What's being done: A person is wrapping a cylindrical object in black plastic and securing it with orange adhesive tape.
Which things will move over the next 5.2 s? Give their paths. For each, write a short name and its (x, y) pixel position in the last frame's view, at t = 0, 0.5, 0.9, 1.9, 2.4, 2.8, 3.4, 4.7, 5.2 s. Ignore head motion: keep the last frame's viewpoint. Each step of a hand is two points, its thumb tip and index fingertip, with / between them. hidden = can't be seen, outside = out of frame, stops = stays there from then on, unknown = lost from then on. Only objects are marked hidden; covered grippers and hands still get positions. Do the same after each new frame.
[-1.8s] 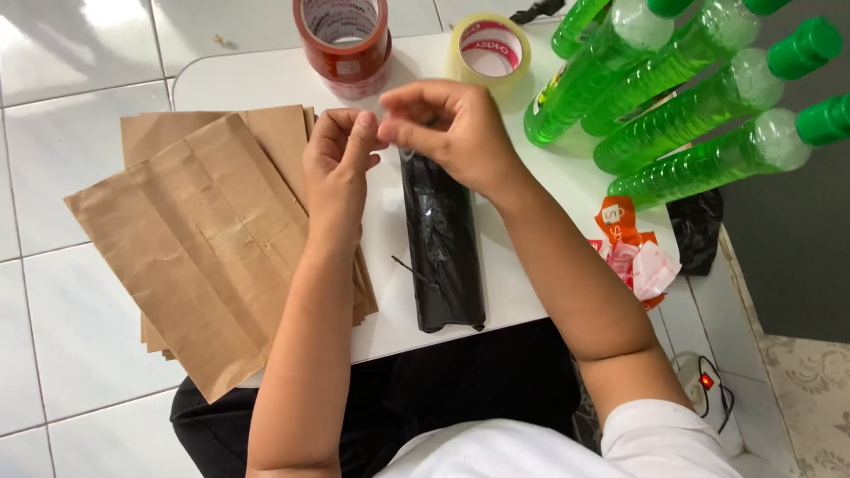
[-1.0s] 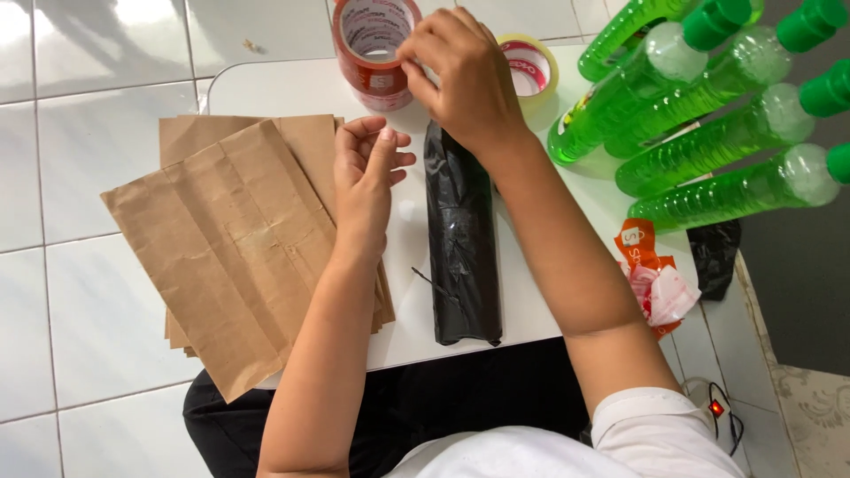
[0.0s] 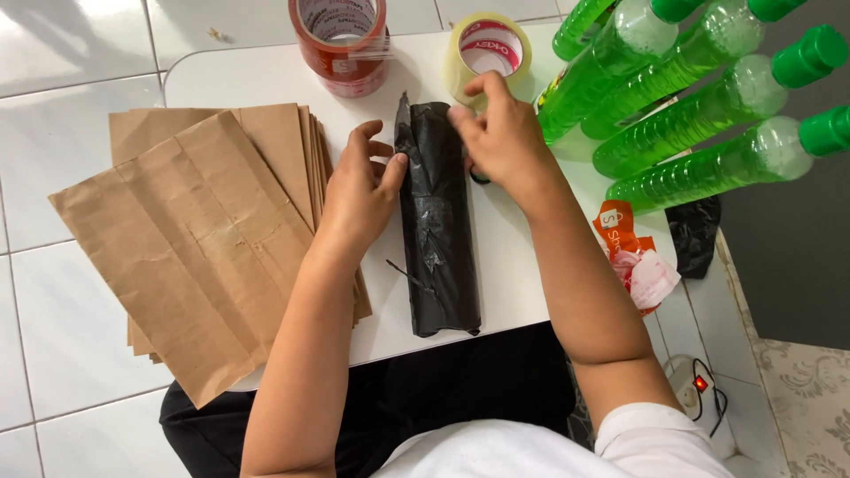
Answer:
bottle wrapped in black plastic: (438, 219) (421, 209) (412, 200) (463, 182) (448, 192) (453, 209) (447, 213) (442, 199) (442, 206)
left hand: (401, 156)/(381, 127) (377, 137)/(358, 120) (368, 134)/(333, 100) (425, 209)/(370, 135) (408, 226)/(355, 186) (380, 243)/(370, 200) (403, 248)/(376, 237) (436, 254)/(427, 205) (444, 260)/(440, 215)
right hand: (454, 110)/(467, 98) (424, 118)/(426, 85) (426, 105)/(412, 106) (481, 210)/(495, 127) (487, 217)/(500, 141) (490, 204)/(512, 144) (477, 236)/(502, 172) (480, 210)/(479, 185) (480, 213)/(461, 205)

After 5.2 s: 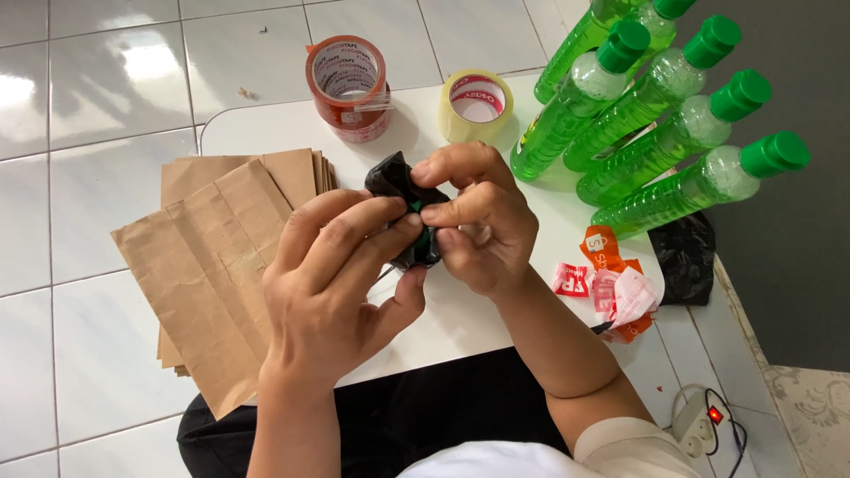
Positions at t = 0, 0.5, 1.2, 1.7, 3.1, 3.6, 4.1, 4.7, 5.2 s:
bottle wrapped in black plastic: (410, 216) (412, 217) (417, 207) (415, 218) (417, 225) (419, 217) (434, 250) (433, 257) (422, 262)
left hand: (415, 259)/(415, 227) (402, 255)/(415, 219) (418, 238)/(425, 239) (405, 236)/(330, 150) (412, 225)/(406, 209) (405, 204)/(394, 215) (427, 184)/(419, 198) (384, 177)/(406, 161) (374, 173)/(365, 172)
right hand: (447, 226)/(433, 220) (439, 213)/(453, 193) (454, 201)/(440, 204) (440, 214)/(450, 207) (437, 204)/(458, 211) (446, 227)/(447, 198) (453, 204)/(467, 196) (430, 156)/(440, 157) (401, 165)/(408, 159)

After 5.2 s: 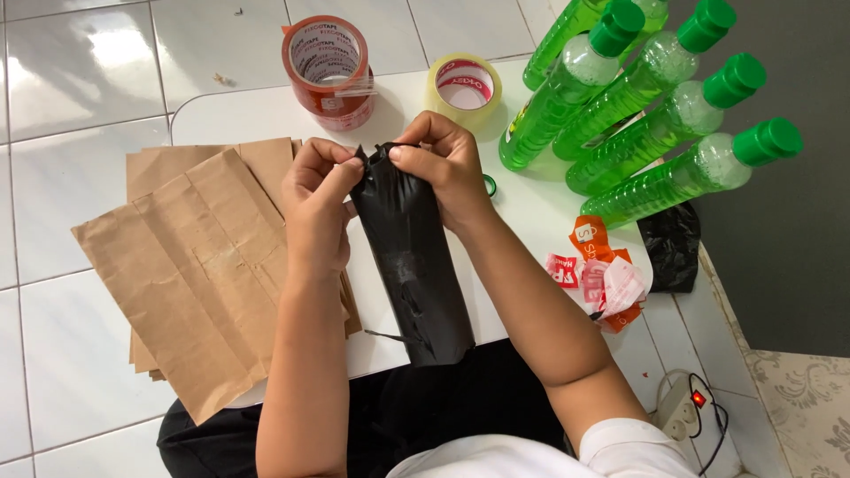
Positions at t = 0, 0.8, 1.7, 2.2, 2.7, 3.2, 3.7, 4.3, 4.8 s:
bottle wrapped in black plastic: (410, 255) (413, 259) (419, 259) (419, 259) (422, 260) (421, 263) (420, 262) (414, 255) (433, 229)
strip of clear tape: (355, 89) (355, 89) (355, 89) (355, 89) (355, 89) (355, 89) (356, 94) (400, 93) (448, 107)
left hand: (358, 162)/(348, 161) (364, 162)/(365, 159) (384, 160)/(383, 164) (368, 164)/(369, 169) (375, 163)/(372, 171) (372, 167)/(365, 188) (371, 167)/(366, 186) (362, 161)/(360, 175) (419, 214)/(402, 228)
right hand: (387, 153)/(394, 147) (379, 162)/(382, 147) (387, 158)/(390, 146) (377, 158)/(383, 148) (380, 150)/(392, 147) (385, 82)/(382, 102) (364, 78)/(369, 89) (410, 85)/(413, 91) (477, 203)/(474, 101)

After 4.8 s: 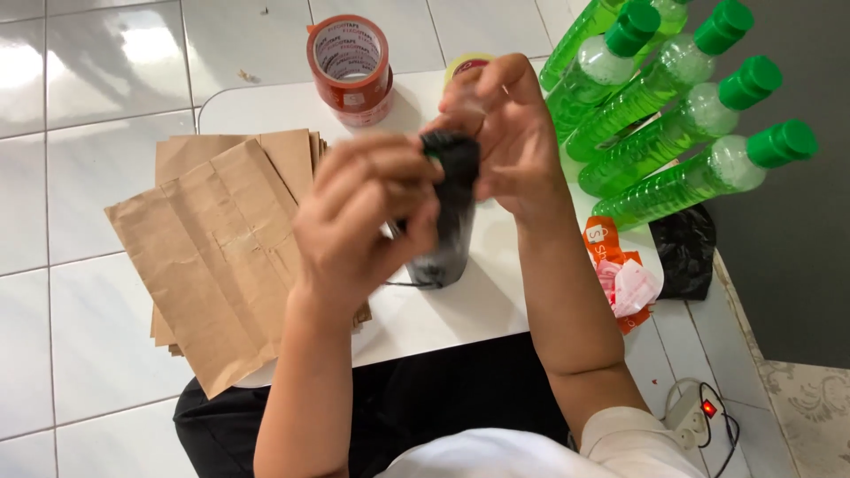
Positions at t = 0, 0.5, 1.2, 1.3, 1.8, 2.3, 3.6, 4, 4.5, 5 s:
bottle wrapped in black plastic: (442, 212) (458, 242) (474, 259) (475, 261) (468, 258) (467, 254) (472, 269) (471, 256) stops
strip of clear tape: (461, 96) (508, 172) (479, 205) (502, 194) (495, 188) (490, 188) (466, 239) (473, 219) (463, 223) (472, 231)
left hand: (430, 195)/(414, 209) (461, 245)/(399, 188) (462, 254)/(451, 261) (463, 255)/(451, 264) (468, 261)/(442, 226) (461, 256)/(442, 257) (465, 259)/(441, 276) (466, 263)/(445, 269) (470, 257)/(452, 256) (477, 271)/(443, 278)
right hand: (486, 190)/(487, 93) (483, 225)/(543, 155) (486, 255)/(525, 197) (523, 245)/(536, 183) (470, 240)/(532, 193) (463, 245)/(536, 193) (465, 243)/(492, 241) (478, 229)/(508, 181) (465, 234)/(458, 211) (467, 250)/(465, 225)

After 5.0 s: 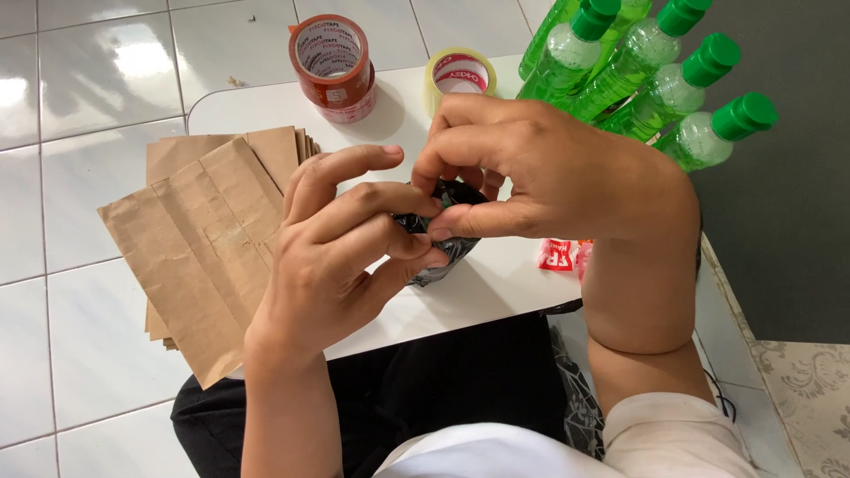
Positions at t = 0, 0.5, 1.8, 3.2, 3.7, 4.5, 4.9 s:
bottle wrapped in black plastic: (441, 232) (431, 226) (420, 195) (409, 185) (415, 188) (423, 185) (424, 188)
strip of clear tape: (440, 208) (433, 195) (401, 154) (394, 133) (400, 134) (402, 135) (407, 130)
left hand: (442, 244)/(412, 253) (437, 231)/(427, 206) (409, 182)/(382, 167) (396, 180)/(382, 165) (396, 185)/(395, 150) (398, 187)/(382, 165) (400, 185)/(402, 154)
right hand: (436, 227)/(433, 204) (431, 204)/(414, 186) (418, 163)/(410, 150) (420, 143)/(410, 133) (425, 143)/(418, 139) (424, 150)/(424, 134) (436, 151)/(426, 132)

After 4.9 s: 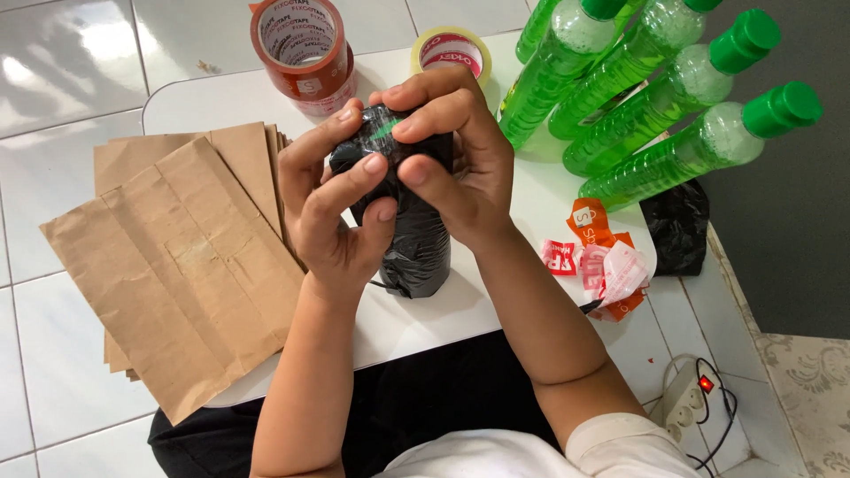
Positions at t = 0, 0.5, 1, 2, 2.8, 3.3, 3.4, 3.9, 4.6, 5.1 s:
bottle wrapped in black plastic: (405, 207) (397, 208) (402, 207) (400, 250) (397, 240) (403, 241) (404, 240) (405, 242) (412, 248) (424, 255)
strip of clear tape: (381, 137) (369, 137) (383, 108) hidden hidden hidden hidden hidden hidden hidden
left hand: (376, 204)/(377, 166) (368, 207)/(316, 161) (351, 161)/(314, 99) (352, 164)/(343, 131) (351, 160)/(349, 129) (354, 164)/(357, 138) (359, 160)/(359, 139) (359, 159)/(358, 136) (399, 197)/(375, 149) (448, 208)/(449, 195)
right hand: (417, 165)/(405, 138) (404, 156)/(392, 132) (411, 106)/(395, 91) (366, 142)/(366, 138) (367, 140)/(368, 131) (372, 134)/(365, 129) (371, 135)/(367, 130) (371, 135)/(364, 136) (390, 133)/(385, 133) (458, 220)/(460, 209)

